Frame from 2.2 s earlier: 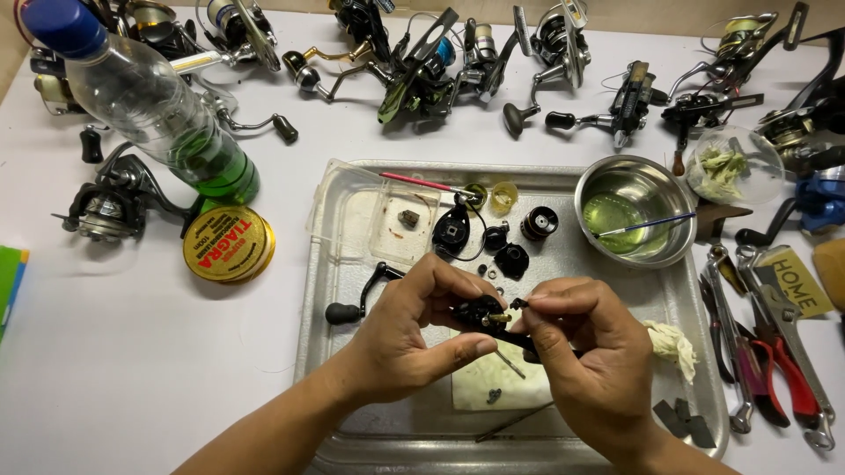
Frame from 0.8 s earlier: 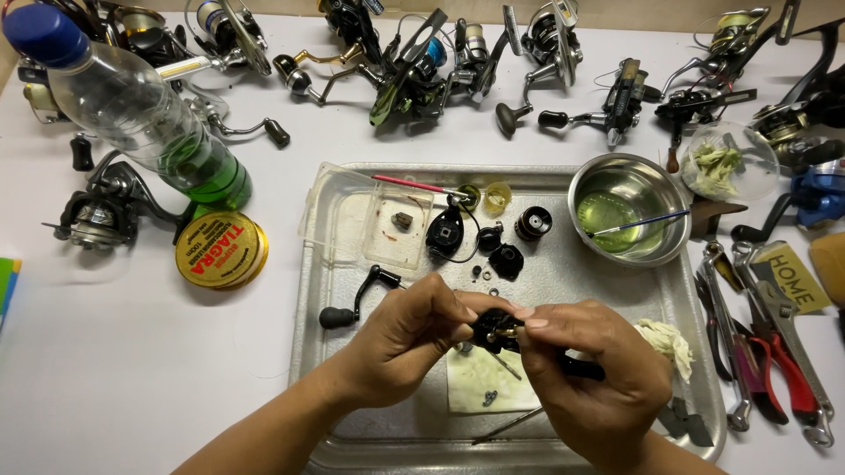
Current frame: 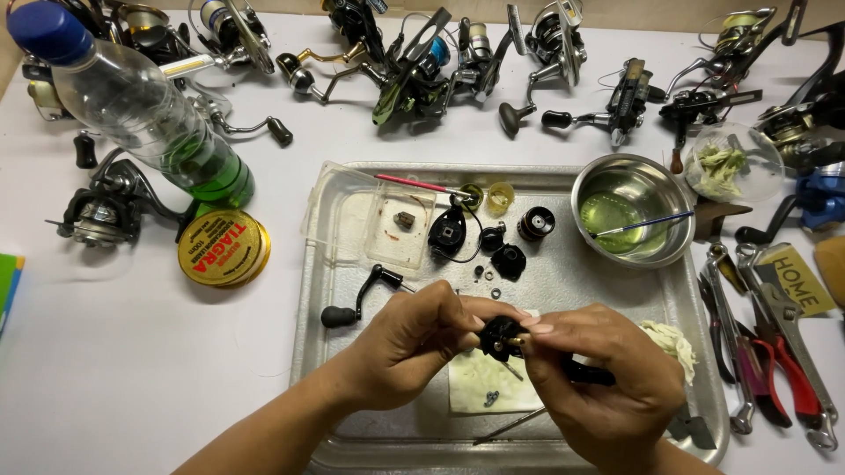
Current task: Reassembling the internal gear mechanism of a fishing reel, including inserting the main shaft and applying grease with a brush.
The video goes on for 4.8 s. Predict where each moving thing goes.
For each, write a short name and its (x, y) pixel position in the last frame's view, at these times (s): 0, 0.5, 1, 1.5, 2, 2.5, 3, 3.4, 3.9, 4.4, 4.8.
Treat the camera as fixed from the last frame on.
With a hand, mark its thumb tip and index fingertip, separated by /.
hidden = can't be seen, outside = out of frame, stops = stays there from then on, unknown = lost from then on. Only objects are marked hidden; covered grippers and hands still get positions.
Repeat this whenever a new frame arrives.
black fishing reel body: (502, 338) (502, 338) (502, 330) (501, 329) (501, 331) (501, 331) (499, 330) (501, 327) (492, 322) (485, 309) (438, 267)
left hand: (473, 336)/(466, 336) (475, 337)/(468, 336) (475, 329)/(466, 332) (475, 331)/(466, 331) (475, 333)/(467, 332) (476, 333)/(465, 332) (475, 331)/(463, 331) (472, 326)/(463, 326) (471, 321)/(479, 298) (478, 323)/(481, 294) (427, 261)/(423, 236)
right hand: (529, 340)/(538, 337) (527, 344)/(546, 348) (525, 331)/(531, 331) (524, 325)/(523, 325) (529, 327)/(519, 326) (523, 335)/(520, 331) (524, 334)/(515, 331) (527, 338)/(521, 315) (497, 340)/(507, 316) (500, 330)/(510, 316) (652, 335)/(632, 347)

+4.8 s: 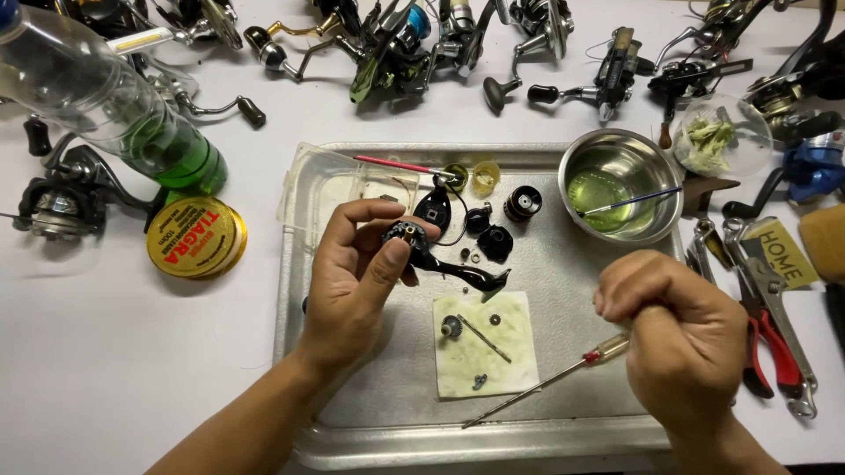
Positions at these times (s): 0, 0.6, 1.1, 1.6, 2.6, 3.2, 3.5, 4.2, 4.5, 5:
black fishing reel body: (416, 251) (406, 262) (414, 291) (427, 330) (425, 331) (429, 327) (430, 322) stops
long screwdriver with red and clear handle: (554, 379) (554, 379) (554, 379) (554, 379) (554, 379) (554, 379) (554, 379) (556, 388) (562, 387) (617, 325)
tiny screw: hidden hidden (470, 270) (456, 285) (459, 280) (456, 285) stops
left hand: (404, 245)/(400, 218) (382, 247)/(399, 223) (402, 256)/(426, 261) (449, 290)/(458, 287) (452, 290)/(453, 284) (453, 289)/(456, 291) stops
right hand: (636, 314)/(616, 327) (498, 290)/(499, 280) (478, 276)/(478, 270) (461, 290)/(461, 281) (461, 288)/(462, 283) (473, 310)/(471, 302) (502, 291)/(517, 287) (603, 378)/(591, 370) (608, 364)/(599, 365) (682, 340)/(658, 323)

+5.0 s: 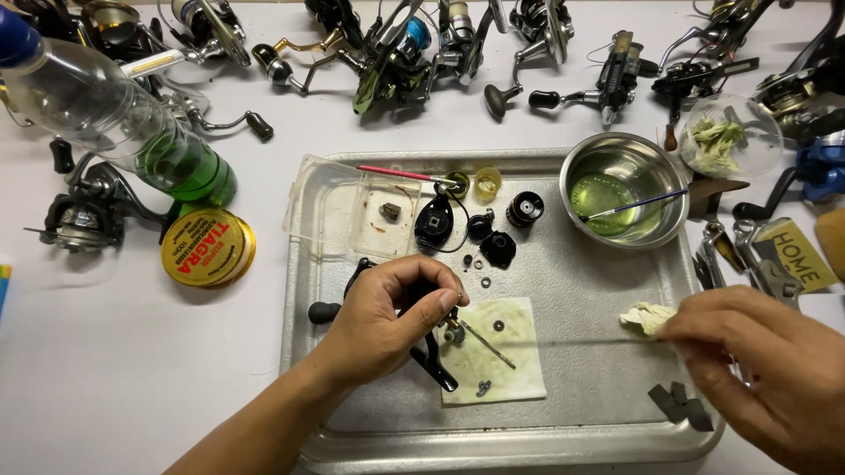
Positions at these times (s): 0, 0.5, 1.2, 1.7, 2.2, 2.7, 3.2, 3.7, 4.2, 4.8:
black fishing reel body: (428, 325) (426, 324) (423, 323) (422, 315) (419, 306) (429, 306) stops
long screwdriver with red and clear handle: (621, 330) (615, 316) (614, 320) (616, 323) (607, 330) (591, 323) stops
left hand: (455, 296)/(459, 300) (458, 297)/(459, 304) (460, 302)/(458, 308) (460, 302)/(459, 308) (458, 294)/(456, 304) (433, 272)/(445, 277) (423, 272)/(437, 261) (430, 275)/(440, 267) (433, 276)/(440, 269) (438, 277)/(438, 272)
right hand: (687, 344)/(663, 328) (680, 324)/(661, 302) (678, 328)/(658, 307) (681, 328)/(659, 309) (664, 343)/(640, 319) (621, 342)/(610, 328) (632, 339)/(619, 325) (630, 339)/(622, 325) (629, 338)/(623, 324) (631, 338)/(627, 318)

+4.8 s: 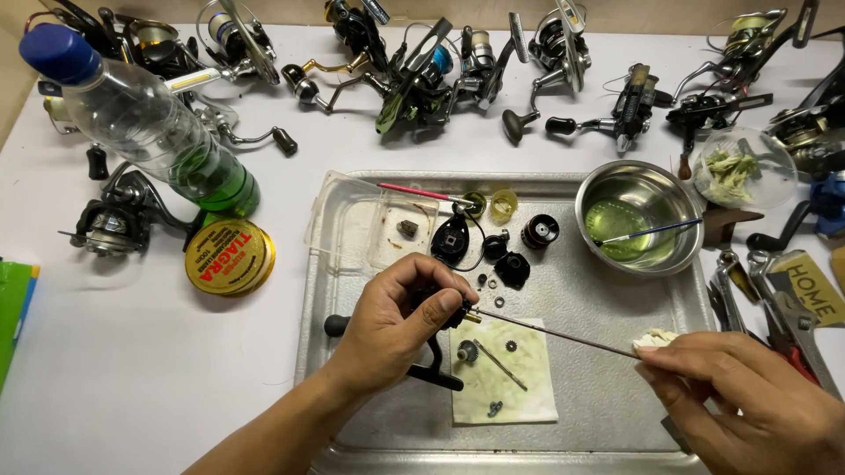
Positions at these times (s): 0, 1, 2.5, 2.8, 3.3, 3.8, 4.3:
black fishing reel body: (445, 319) (446, 321) (421, 311) (420, 314) (414, 307) stops
long screwdriver with red and clear handle: (610, 350) (611, 350) (589, 361) (588, 362) (588, 355) (587, 362) (580, 355)
left hand: (458, 296)/(456, 291) (458, 299)/(454, 296) (433, 278)/(435, 284) (440, 289)/(434, 289) (439, 294)/(433, 295) (442, 300)/(437, 301) (440, 300)/(434, 301)
right hand: (646, 365)/(643, 345) (647, 365)/(639, 348) (627, 391)/(620, 363) (632, 390)/(617, 369) (620, 381)/(621, 367) (631, 379)/(618, 376) (607, 372)/(601, 349)

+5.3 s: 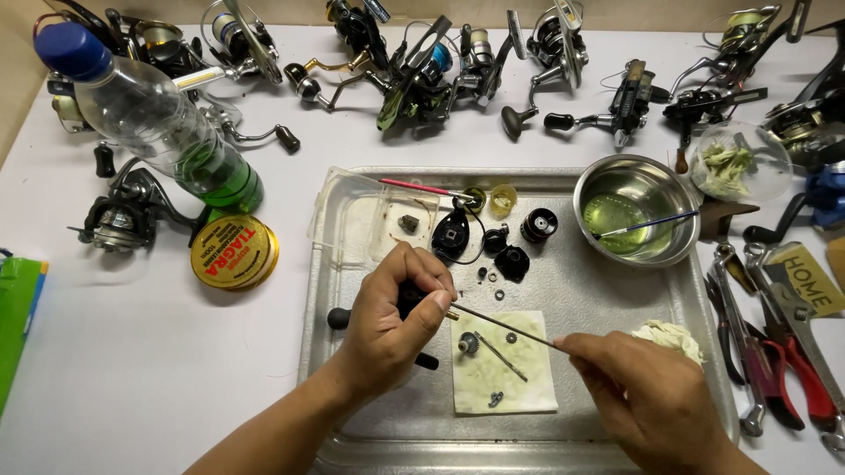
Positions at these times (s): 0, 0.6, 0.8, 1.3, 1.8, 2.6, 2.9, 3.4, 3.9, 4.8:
black fishing reel body: (413, 303) (425, 319) (413, 296) (404, 281) (404, 270) (404, 272) (409, 272) (423, 275) (428, 272) (426, 282)
long screwdriver with red and clear handle: (548, 344) (559, 359) (571, 351) (548, 410) (557, 416) stops
crumpled stained tissue: (669, 339) (669, 339) (669, 339) (669, 339) (670, 333) (592, 321) (561, 303) (581, 345) (591, 344) (617, 357)
left hand: (443, 294)/(432, 298) (458, 321)/(447, 319) (438, 296)/(438, 286) (398, 258)/(417, 248) (392, 248)/(413, 237) (381, 247)/(422, 227) (381, 243)/(433, 228) (402, 248)/(445, 229) (399, 258)/(433, 233) (413, 249)/(431, 236)
right hand: (577, 365)/(562, 347) (585, 375)/(569, 363) (588, 368)/(575, 348) (568, 406)/(573, 401) (656, 372)/(652, 335) (604, 344)/(590, 331) (563, 325)/(563, 311) (567, 354)/(572, 337) (557, 356)/(563, 331) (560, 371)/(532, 294)

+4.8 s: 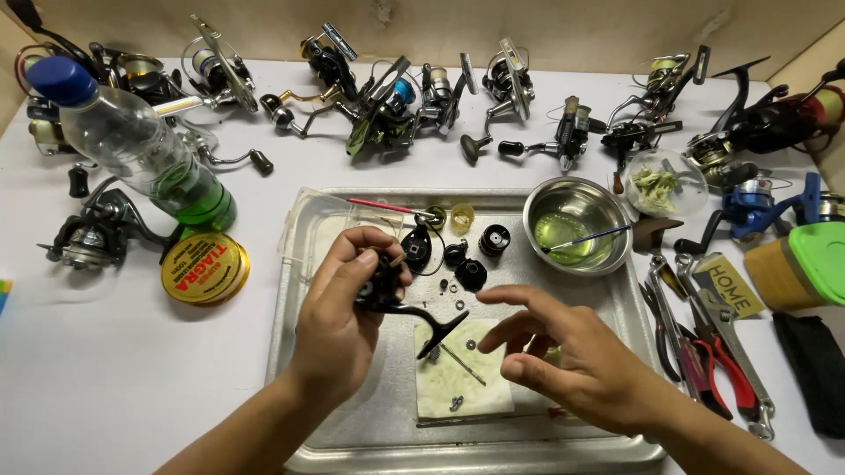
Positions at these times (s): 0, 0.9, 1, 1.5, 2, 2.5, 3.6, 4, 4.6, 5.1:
black fishing reel body: (384, 289) (455, 320) (454, 322) (453, 325) (449, 332) (447, 340) (451, 345) (448, 365) (448, 382) (446, 380)
left hand: (372, 258)/(389, 247) (436, 299)/(459, 284) (437, 301)/(456, 292) (437, 310)/(459, 294) (435, 297)/(457, 294) (442, 303)/(454, 304) (445, 311)/(452, 317) (452, 327)/(457, 334) (456, 350)/(461, 356) (456, 345)/(461, 353)
right hand: (502, 364)/(480, 299) (519, 303)/(511, 287) (518, 304)/(512, 288) (519, 307)/(515, 290) (516, 315)/(512, 297) (515, 320)/(509, 305) (519, 324)/(512, 302) (540, 233)/(531, 224) (386, 194)/(405, 195) (386, 209)/(391, 206)

